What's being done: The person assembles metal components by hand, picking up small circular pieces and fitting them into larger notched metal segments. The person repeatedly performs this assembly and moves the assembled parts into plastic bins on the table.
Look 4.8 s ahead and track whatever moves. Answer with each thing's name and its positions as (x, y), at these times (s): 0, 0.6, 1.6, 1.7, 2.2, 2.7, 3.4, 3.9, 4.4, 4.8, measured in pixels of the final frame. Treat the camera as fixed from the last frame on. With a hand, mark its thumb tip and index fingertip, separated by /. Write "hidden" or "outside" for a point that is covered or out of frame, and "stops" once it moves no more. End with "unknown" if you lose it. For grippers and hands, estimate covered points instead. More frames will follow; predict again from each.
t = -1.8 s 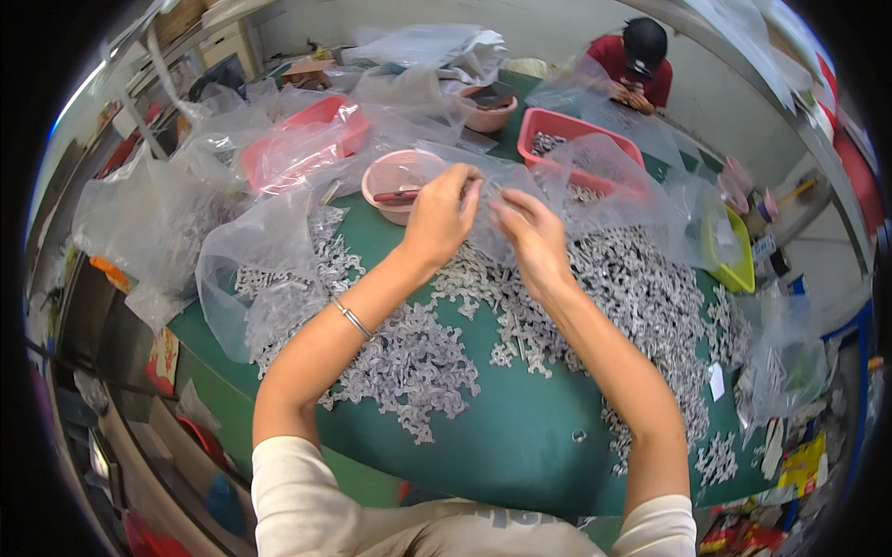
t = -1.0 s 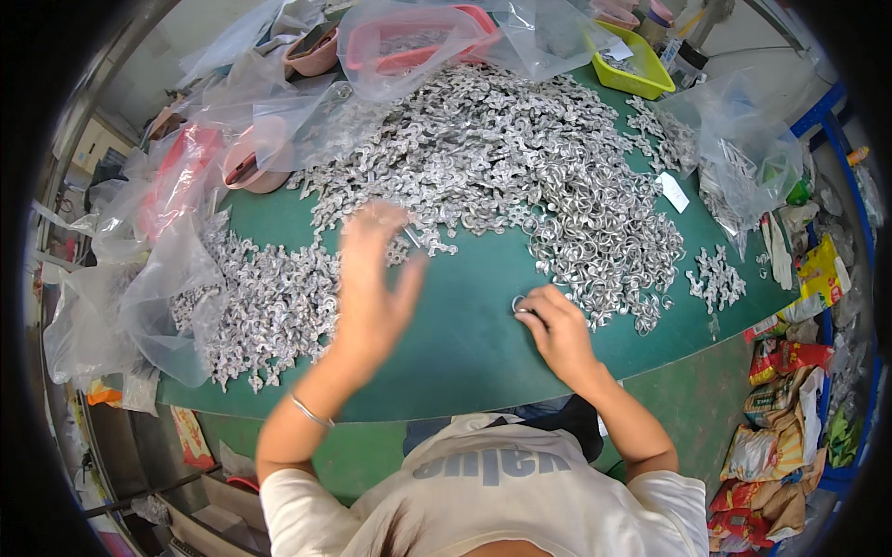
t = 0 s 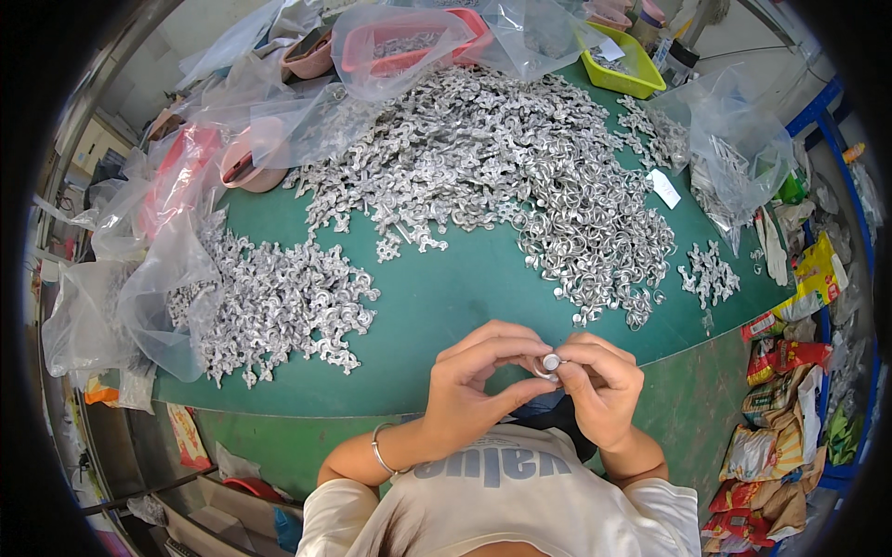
silver ring with round disc: (548, 365) (551, 361) (546, 367) (545, 368) (541, 373) (533, 359) (500, 332) (494, 334) (512, 320) (516, 341)
silver ring with round disc: hidden hidden hidden hidden hidden hidden hidden hidden (557, 317) (557, 341)
left hand: (545, 386)/(548, 349) (535, 374)/(548, 345) (542, 389)/(551, 348) (542, 390)/(551, 350) (541, 395)/(547, 355) (533, 382)/(536, 347) (499, 344)/(502, 326) (496, 347)/(511, 325) (530, 327)/(544, 313) (552, 357)/(559, 319)
right hand: (554, 363)/(550, 354) (546, 374)/(549, 362) (553, 366)/(550, 357) (553, 366)/(550, 357) (546, 370)/(550, 359) (557, 349)/(554, 342) (580, 274)/(582, 260) (576, 240)/(582, 234) (571, 319)/(577, 311) (556, 355)/(568, 333)

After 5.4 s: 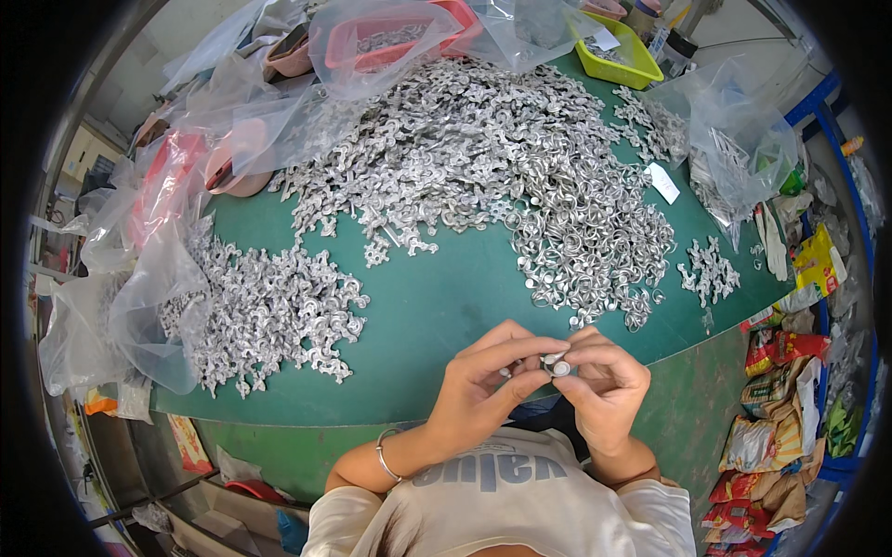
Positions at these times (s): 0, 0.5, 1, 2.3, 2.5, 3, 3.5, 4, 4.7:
silver ring with round disc: (507, 370) (509, 373) (504, 358) (489, 344) (495, 349) (503, 357) (502, 340) (470, 323) (462, 266)
silver ring with round disc: (556, 365) (555, 365) (565, 356) (560, 349) (555, 347) (552, 351) (552, 349) (510, 332) (500, 313)
left hand: (546, 377)/(560, 343) (546, 376)/(562, 344) (540, 373)/(551, 332) (511, 351)/(508, 296) (518, 358)/(514, 296) (519, 378)/(526, 304) (504, 362)/(525, 295) (463, 326)/(483, 296) (482, 336)/(490, 303)
right hand: (550, 381)/(565, 354) (546, 383)/(564, 360) (548, 376)/(571, 359) (577, 351)/(568, 328) (578, 348)/(565, 325) (562, 354)/(564, 326) (555, 358)/(562, 328) (519, 337)/(519, 321) (562, 266)/(564, 263)

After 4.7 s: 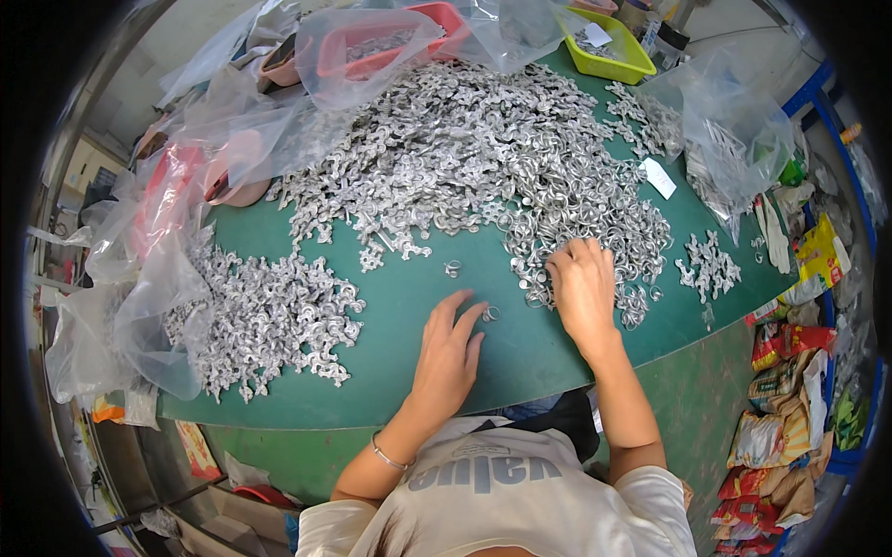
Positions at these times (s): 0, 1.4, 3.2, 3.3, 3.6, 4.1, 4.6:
silver ring with round disc: hidden hidden (554, 373) (554, 373) (518, 352) (483, 343) (483, 359)
left hand: (477, 338)/(483, 306) (493, 344)/(489, 301) (540, 388)/(551, 357) (540, 388)/(551, 358) (536, 372)/(540, 336) (499, 350)/(504, 332) (522, 360)/(523, 336)
right hand: (556, 266)/(557, 263) (639, 252)/(642, 252) (552, 374)/(566, 363) (552, 375)/(565, 363) (540, 359)/(548, 351) (572, 263)/(575, 264) (536, 366)/(538, 350)

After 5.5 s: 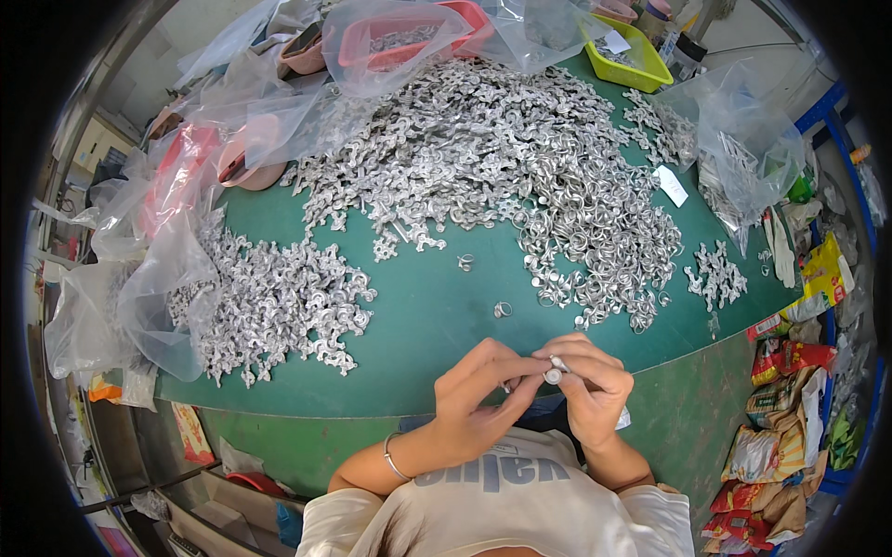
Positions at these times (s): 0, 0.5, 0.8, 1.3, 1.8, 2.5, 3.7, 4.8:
silver ring with round disc: (502, 309) (502, 309) (502, 309) (502, 309) (502, 309) (502, 309) (510, 318) (560, 377)
silver ring with round disc: (507, 384) (521, 366) (498, 358) (516, 360) (568, 363) (538, 367) hidden hidden
silver ring with round disc: (555, 370) (551, 360) (662, 337) (651, 355) (637, 377) (612, 383) (561, 338) (571, 349)
silver ring with round disc: hidden hidden hidden (668, 301) (612, 362) (586, 364) (525, 313) (564, 365)
left hand: (533, 377)/(540, 362) (549, 375)/(555, 342) (528, 362)/(532, 338) (544, 365)/(553, 348) (600, 375)/(615, 344) (576, 379)/(587, 350) (511, 330)/(505, 312) (541, 378)/(548, 367)
right hand: (551, 370)/(546, 360) (555, 361)/(549, 364) (675, 333)/(668, 320) (665, 309)/(668, 305) (602, 373)/(602, 363) (582, 373)/(576, 367) (531, 323)/(533, 319) (578, 359)/(557, 355)

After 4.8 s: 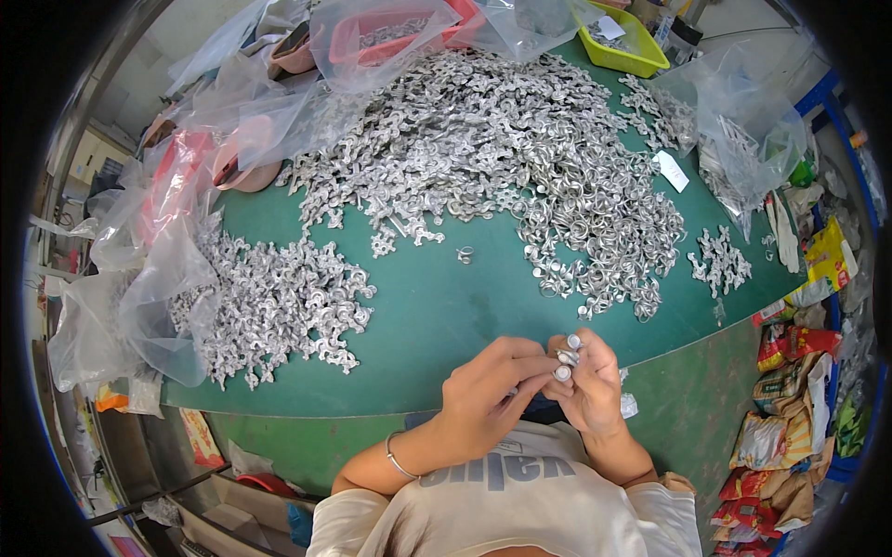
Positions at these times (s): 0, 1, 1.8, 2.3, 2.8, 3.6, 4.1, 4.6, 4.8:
silver ring with round disc: (563, 370) (553, 377) (540, 377) (526, 375) (531, 380) (518, 304) (503, 317) hidden hidden
silver ring with round disc: hidden hidden (486, 388) (484, 382) (482, 376) hidden hidden (493, 354) (493, 366)
silver ring with round disc: (574, 341) (599, 384) (602, 386) (600, 393) (598, 396) hidden hidden (593, 339) (598, 349)
silver ring with round disc: hidden hidden hidden hidden hidden hidden (578, 250) (554, 330) (557, 343)
left hand: (545, 372)/(551, 360) (535, 375)/(540, 367) (526, 370)/(536, 359) (526, 365)/(540, 355) (529, 376)/(538, 362) (498, 320)/(512, 299) (483, 312)/(495, 295) (547, 350)/(545, 316) (546, 360)/(548, 330)
right hand: (582, 351)/(560, 348) (562, 374)/(563, 361) (563, 375)/(558, 367) (560, 375)/(555, 369) (558, 380)/(553, 371) (563, 255)/(560, 236) (578, 250)/(583, 248) (570, 322)/(562, 319) (569, 334)/(566, 330)

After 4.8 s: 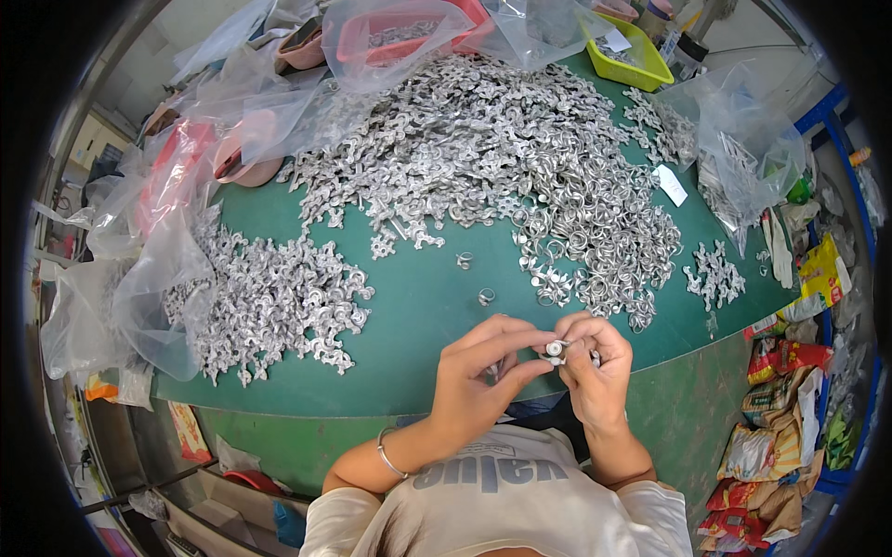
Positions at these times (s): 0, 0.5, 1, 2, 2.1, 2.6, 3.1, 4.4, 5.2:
silver ring with round disc: (492, 372) (500, 374) (487, 357) (480, 323) (486, 319) (495, 329) (487, 341) (485, 282) (531, 326)
tangled silver rings: hidden hidden hidden (574, 252) (564, 274) (542, 309) (542, 325) hidden hidden
left hand: (544, 367)/(548, 337) (547, 366)/(549, 339) (518, 346)/(523, 326) (507, 331)/(508, 296) (521, 325)/(520, 287) (533, 321)/(534, 289) (531, 335)/(526, 314) (511, 280)/(508, 271) (575, 325)/(581, 304)
right hand: (567, 342)/(564, 338) (565, 336)/(551, 336) (594, 299)/(581, 316) (591, 247)/(587, 244) (582, 267)/(580, 263) (557, 318)/(562, 302) (559, 328)/(565, 322) (636, 244)/(641, 243) (625, 308)/(615, 301)

